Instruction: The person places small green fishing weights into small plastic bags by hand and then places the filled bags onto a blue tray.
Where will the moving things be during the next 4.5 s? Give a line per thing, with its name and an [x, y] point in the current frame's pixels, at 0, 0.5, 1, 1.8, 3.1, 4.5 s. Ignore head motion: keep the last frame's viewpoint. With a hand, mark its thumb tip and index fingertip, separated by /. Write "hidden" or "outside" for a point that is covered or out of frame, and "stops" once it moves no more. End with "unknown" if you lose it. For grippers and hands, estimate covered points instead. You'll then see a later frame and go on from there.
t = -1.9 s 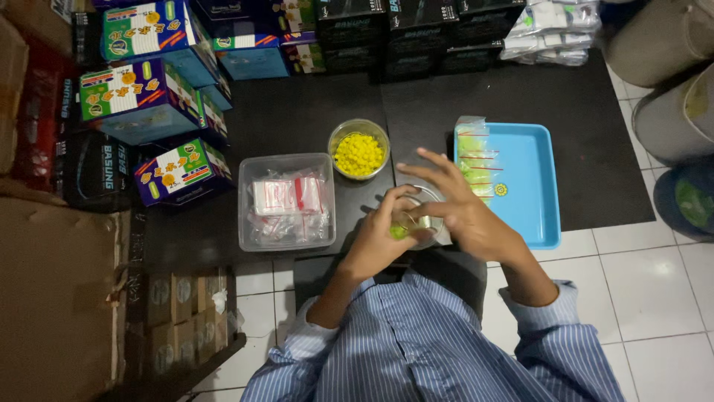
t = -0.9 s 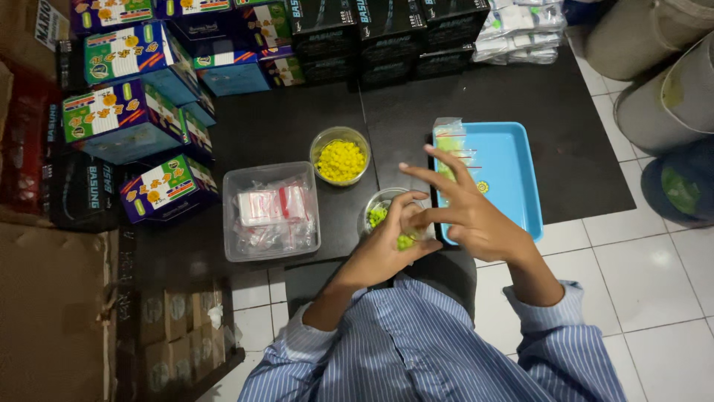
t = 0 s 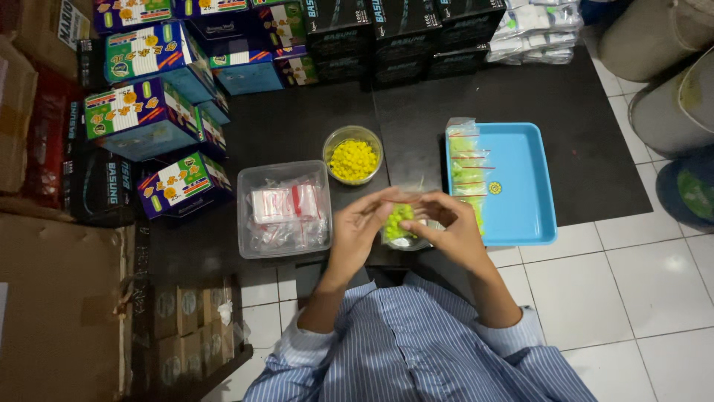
small zip bag of green weights: [400, 220] [403, 227] [440, 226] [516, 192] [461, 199] [461, 199]
left hand: [393, 207]/[394, 186] [412, 226]/[410, 209] [434, 222]/[435, 223] [475, 201]/[476, 185] [468, 252]/[480, 242] [341, 217]/[344, 225]
right hand: [404, 229]/[417, 197] [413, 211]/[414, 211] [442, 209]/[441, 223] [497, 192]/[498, 193] [478, 221]/[497, 180] [381, 237]/[382, 234]

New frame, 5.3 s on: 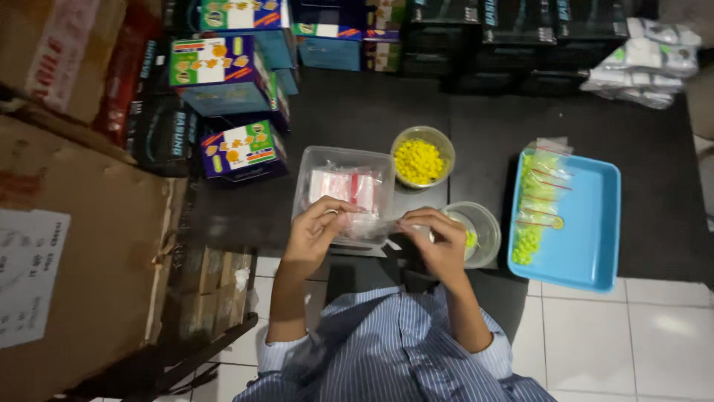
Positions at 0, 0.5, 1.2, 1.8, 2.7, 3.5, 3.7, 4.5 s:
small clear zip bag: [371, 227] [391, 227] [402, 234] [397, 232] [382, 228] [400, 222] [398, 221] [403, 218]
left hand: [346, 217]/[356, 207] [402, 237]/[402, 208] [398, 232]/[392, 233] [417, 250]/[410, 237] [399, 231]/[382, 225] [416, 225]/[407, 221] [412, 222]/[402, 218] [406, 222]/[407, 214]
right hand: [399, 227]/[402, 227] [418, 209]/[405, 214] [407, 232]/[407, 236] [417, 243]/[403, 245] [401, 229]/[396, 215] [443, 209]/[441, 200] [446, 210]/[441, 202] [450, 205]/[450, 195]

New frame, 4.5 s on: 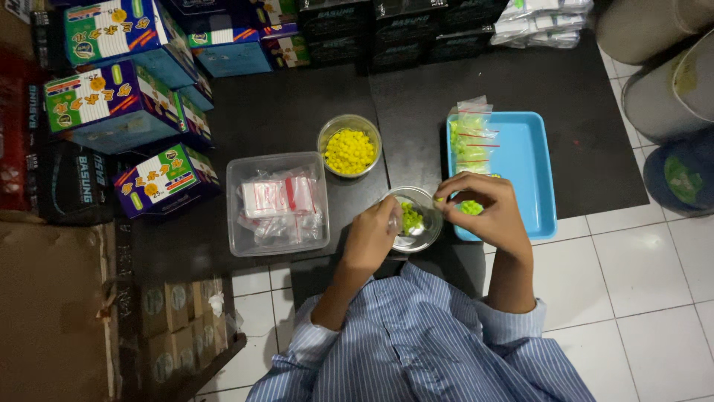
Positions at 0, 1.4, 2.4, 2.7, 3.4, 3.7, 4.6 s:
small clear zip bag: [393, 221] [367, 231] [371, 231] [366, 226] [383, 225] [384, 225] [392, 224]
green fishing weight: hidden hidden hidden hidden [403, 214] [421, 215] [445, 213]
left hand: [395, 225]/[396, 217] [394, 223]/[381, 227] [383, 220]/[382, 220] [382, 217]/[376, 216] [403, 232]/[392, 224] [398, 227]/[392, 225] [404, 228]/[399, 218]
right hand: [438, 208]/[439, 199] [414, 213]/[409, 211] [388, 233]/[389, 224] [384, 229]/[385, 218] [415, 222]/[406, 214] [426, 221]/[421, 215] [448, 218]/[445, 210]

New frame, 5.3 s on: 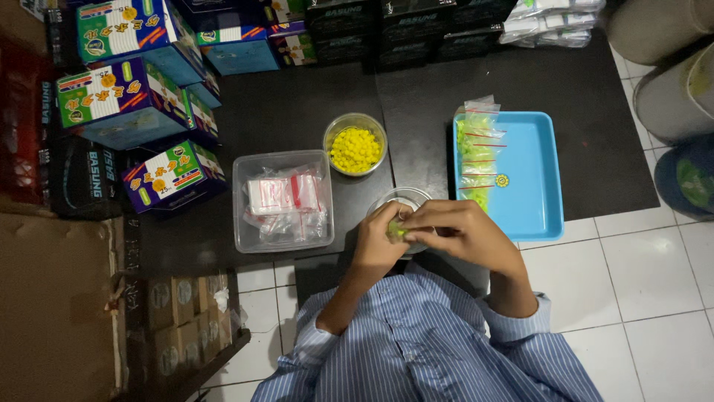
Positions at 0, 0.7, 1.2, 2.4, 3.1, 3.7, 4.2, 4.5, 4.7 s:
small clear zip bag: [396, 229] [393, 230] [390, 230] [376, 227] [389, 224] [392, 231] [380, 228] [374, 229] [372, 228]
green fishing weight: hidden hidden hidden hidden [441, 202] [413, 222] hidden hidden hidden
left hand: [409, 236]/[411, 220] [413, 232]/[404, 226] [413, 228]/[403, 220] [394, 223]/[384, 221] [403, 221]/[394, 221] [410, 235]/[407, 218] [410, 224]/[393, 225] [404, 223]/[389, 225] [400, 222]/[387, 225]
right hand: [407, 236]/[398, 230] [403, 220]/[401, 218] [393, 237]/[405, 239] [407, 226]/[399, 215] [434, 212]/[444, 185] [410, 231]/[426, 209] [423, 204]/[417, 192] [413, 222]/[402, 216] [407, 225]/[403, 217]

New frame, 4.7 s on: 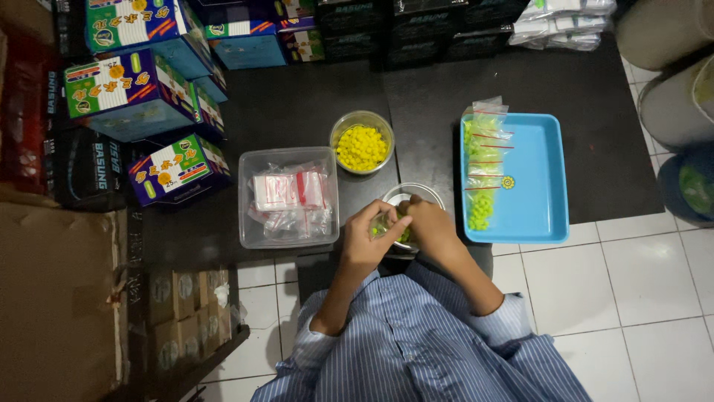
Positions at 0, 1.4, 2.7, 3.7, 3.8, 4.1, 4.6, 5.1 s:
small clear zip bag: [380, 226] [394, 221] [388, 224] [386, 230] [386, 226] [392, 221] [385, 217] [392, 216]
left hand: [409, 220]/[395, 222] [411, 221]/[404, 219] [417, 222]/[400, 224] [403, 217]/[394, 217] [407, 216]/[397, 216] [415, 219]/[404, 220] [413, 216]/[399, 217] [412, 217]/[407, 214]
right hand: [414, 224]/[409, 216] [425, 213]/[426, 203] [427, 212]/[421, 199] [416, 222]/[411, 209] [414, 221]/[412, 209] [419, 214]/[415, 205] [417, 214]/[415, 213] [426, 217]/[426, 212]

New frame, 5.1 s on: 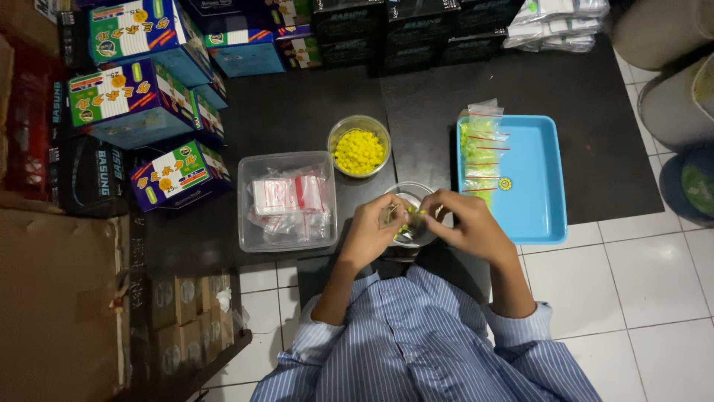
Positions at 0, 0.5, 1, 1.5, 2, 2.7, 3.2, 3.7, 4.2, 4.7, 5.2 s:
small clear zip bag: [388, 217] [388, 216] [397, 217] [396, 218] [398, 217] [401, 228] [377, 221] [381, 221] [394, 223] [391, 222] [397, 230]
green fishing weight: [422, 212] [410, 208] [437, 208] [433, 198] [458, 203] hidden hidden hidden hidden hidden hidden
green fishing weight: hidden hidden hidden hidden hidden hidden hidden hidden [423, 209] [451, 209] [410, 228]
left hand: [408, 218]/[403, 215] [410, 216]/[400, 217] [409, 221]/[402, 218] [417, 213]/[406, 216] [422, 216]/[408, 214] [430, 233]/[418, 223] [402, 209]/[389, 216] [405, 214]/[391, 217] [417, 225]/[409, 220] [415, 225]/[403, 223] [422, 235]/[415, 222]
right hand: [422, 218]/[421, 212] [420, 217]/[420, 211] [436, 212]/[437, 204] [433, 201]/[432, 195] [450, 208]/[460, 197] [429, 221]/[423, 215] [416, 228]/[419, 226] [419, 233]/[419, 225] [426, 217]/[418, 192] [451, 219]/[465, 192] [410, 236]/[416, 213]

